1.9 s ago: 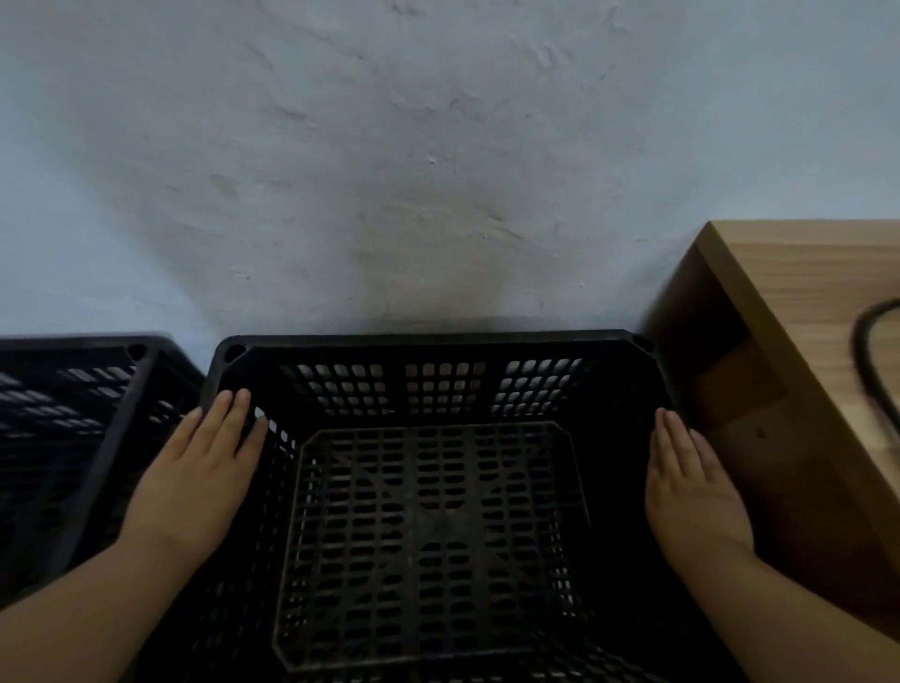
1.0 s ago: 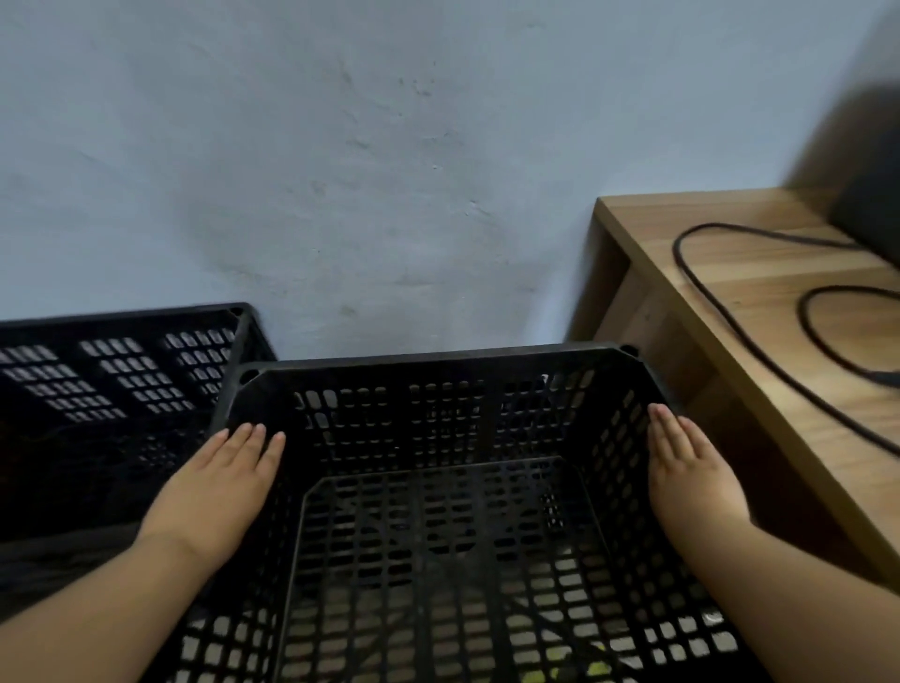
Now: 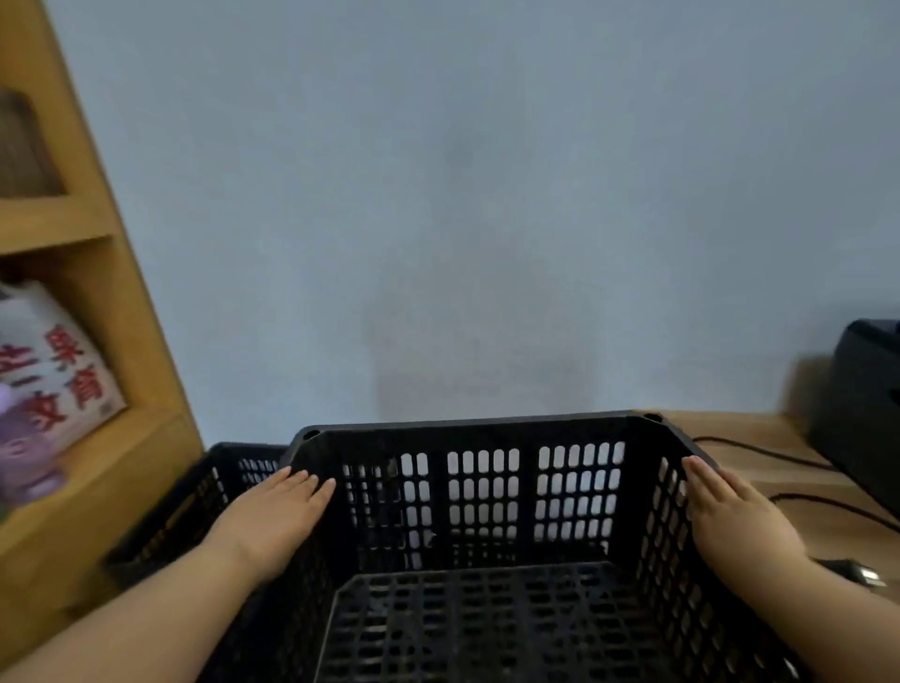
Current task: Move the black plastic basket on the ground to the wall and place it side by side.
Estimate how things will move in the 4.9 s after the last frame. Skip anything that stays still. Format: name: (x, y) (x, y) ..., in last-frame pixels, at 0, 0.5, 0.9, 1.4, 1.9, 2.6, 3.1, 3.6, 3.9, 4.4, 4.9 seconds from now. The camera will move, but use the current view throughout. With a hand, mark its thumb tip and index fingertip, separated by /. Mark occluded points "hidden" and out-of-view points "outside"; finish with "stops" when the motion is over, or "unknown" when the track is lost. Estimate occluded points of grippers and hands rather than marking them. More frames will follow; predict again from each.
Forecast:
black plastic basket: (485, 563) (396, 455) (337, 436) (313, 458) (314, 466) (314, 482) (313, 484) (310, 486) (314, 486) (313, 486) (317, 479)
left hand: (289, 513)/(340, 459) (172, 388)/(227, 346) (135, 355)/(179, 321) (136, 372)/(172, 347) (134, 376)/(171, 342) (135, 398)/(157, 350) (135, 394)/(158, 349) stops
right hand: (689, 514)/(676, 472) (500, 396)/(498, 367) (385, 373)/(393, 351) (341, 406)/(358, 412) (348, 403)/(366, 396) (348, 398)/(354, 368) (350, 407)/(360, 378) (353, 409)/(362, 379) (355, 408)/(364, 378) (361, 416)/(370, 385) (356, 394)/(363, 368)

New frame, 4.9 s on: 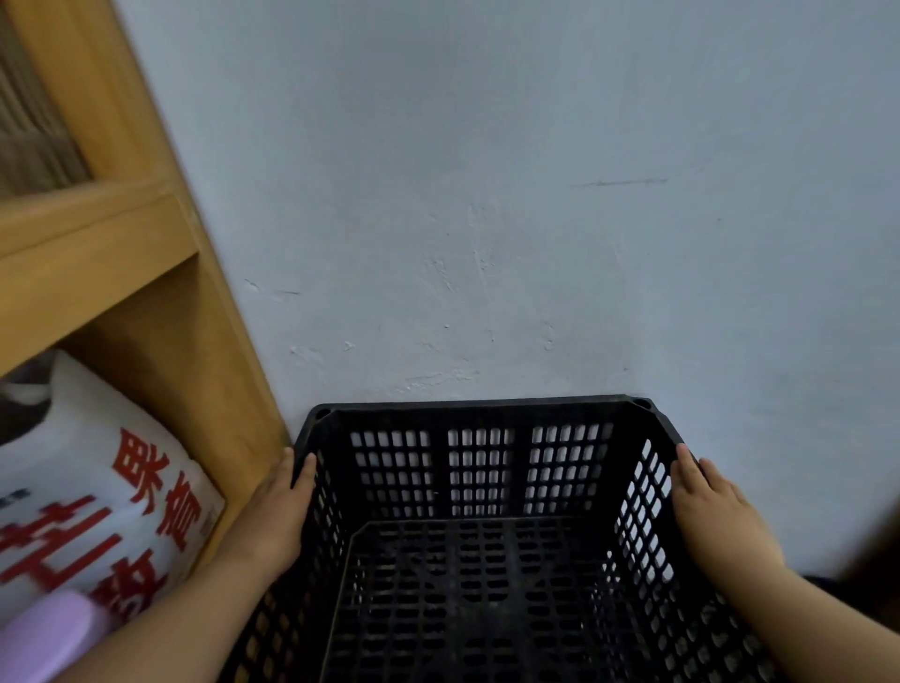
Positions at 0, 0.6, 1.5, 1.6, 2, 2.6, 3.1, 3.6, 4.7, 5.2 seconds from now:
black plastic basket: (481, 546) (481, 540) (473, 532) (455, 533) stops
black plastic basket: hidden hidden hidden hidden (761, 677) (761, 677) (761, 677) outside outside hidden
left hand: (291, 521)/(304, 439) (290, 521)/(305, 439) (319, 532)/(322, 442) (358, 521)/(348, 429) (701, 470)/(674, 387) outside/(713, 614) (662, 657)/(664, 612) outside/(650, 659) outside unknown
right hand: (687, 505)/(671, 451) (727, 569)/(700, 501) (681, 522)/(676, 451) (684, 487)/(688, 426) outside outside outside/(868, 638) outside outside unknown

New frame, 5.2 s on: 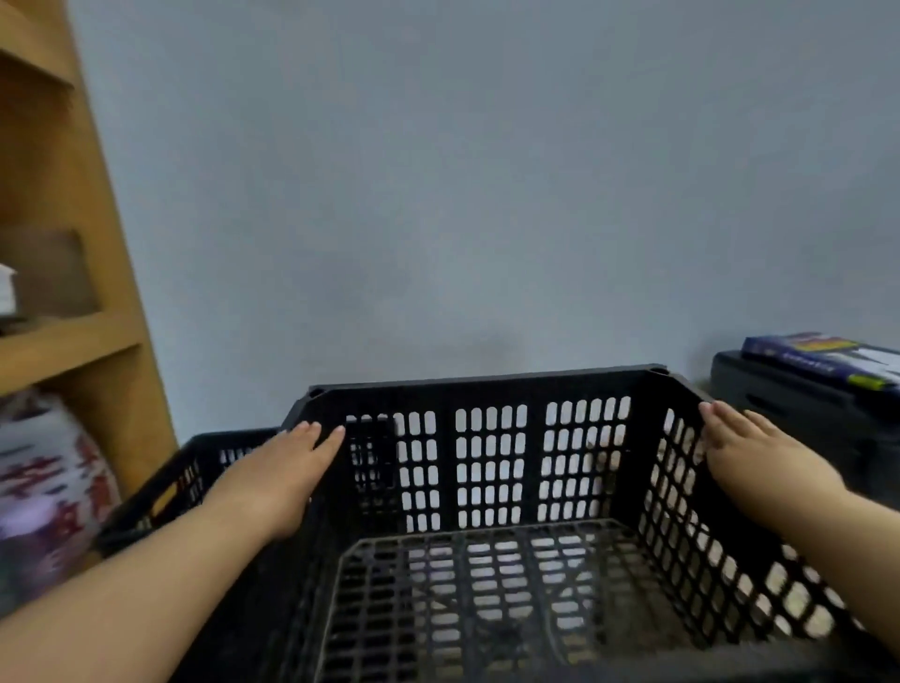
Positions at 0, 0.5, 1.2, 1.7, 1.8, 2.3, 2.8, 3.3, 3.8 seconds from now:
black plastic basket: (495, 535) (356, 383) (287, 380) (280, 394) (276, 396) (267, 401) stops
left hand: (291, 477)/(346, 405) (170, 340)/(217, 288) (155, 341)/(193, 311) (152, 348)/(185, 316) (149, 358)/(181, 317) (130, 362)/(160, 319) (136, 363)/(160, 317) (161, 348)/(158, 320) (164, 346)/(157, 324)
right hand: (710, 445)/(685, 409) (505, 308)/(497, 286) (401, 329)/(403, 324) (398, 336)/(397, 317) (401, 343)/(392, 313) (397, 338)/(392, 310) (389, 343)/(383, 311) (373, 342)/(384, 311) (364, 332)/(379, 312)

